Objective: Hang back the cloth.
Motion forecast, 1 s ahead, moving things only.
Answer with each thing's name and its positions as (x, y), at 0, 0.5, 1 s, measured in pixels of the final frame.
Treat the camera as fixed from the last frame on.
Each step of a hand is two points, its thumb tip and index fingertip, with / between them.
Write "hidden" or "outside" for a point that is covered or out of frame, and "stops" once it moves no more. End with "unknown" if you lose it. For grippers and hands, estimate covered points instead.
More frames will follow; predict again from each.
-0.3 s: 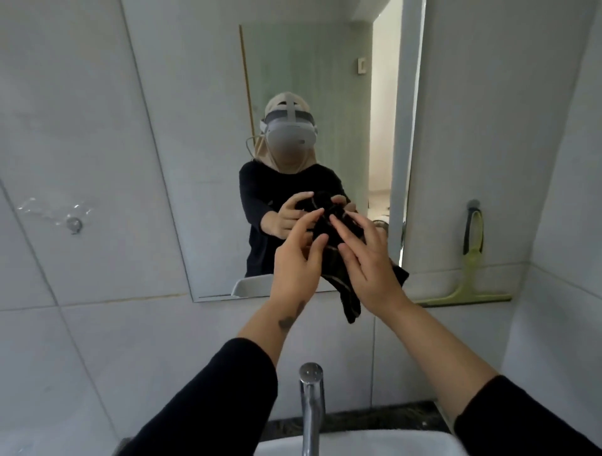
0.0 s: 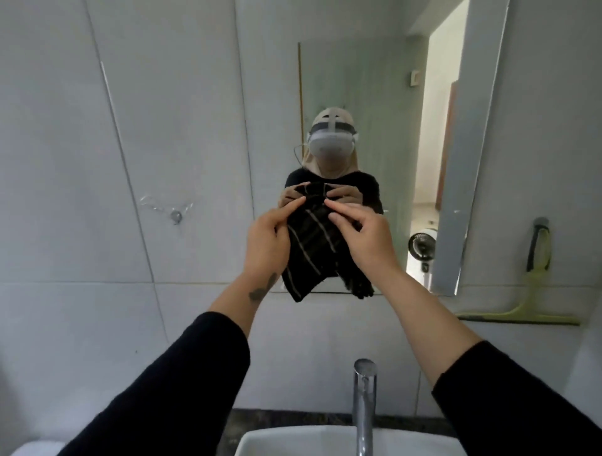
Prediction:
dark plaid cloth: (318, 246) (179, 243) (180, 258)
left hand: (281, 221)/(304, 198) (158, 225)/(157, 205) (164, 247)/(167, 226)
right hand: (331, 214)/(326, 200) (182, 213)/(180, 202) (186, 234)/(181, 217)

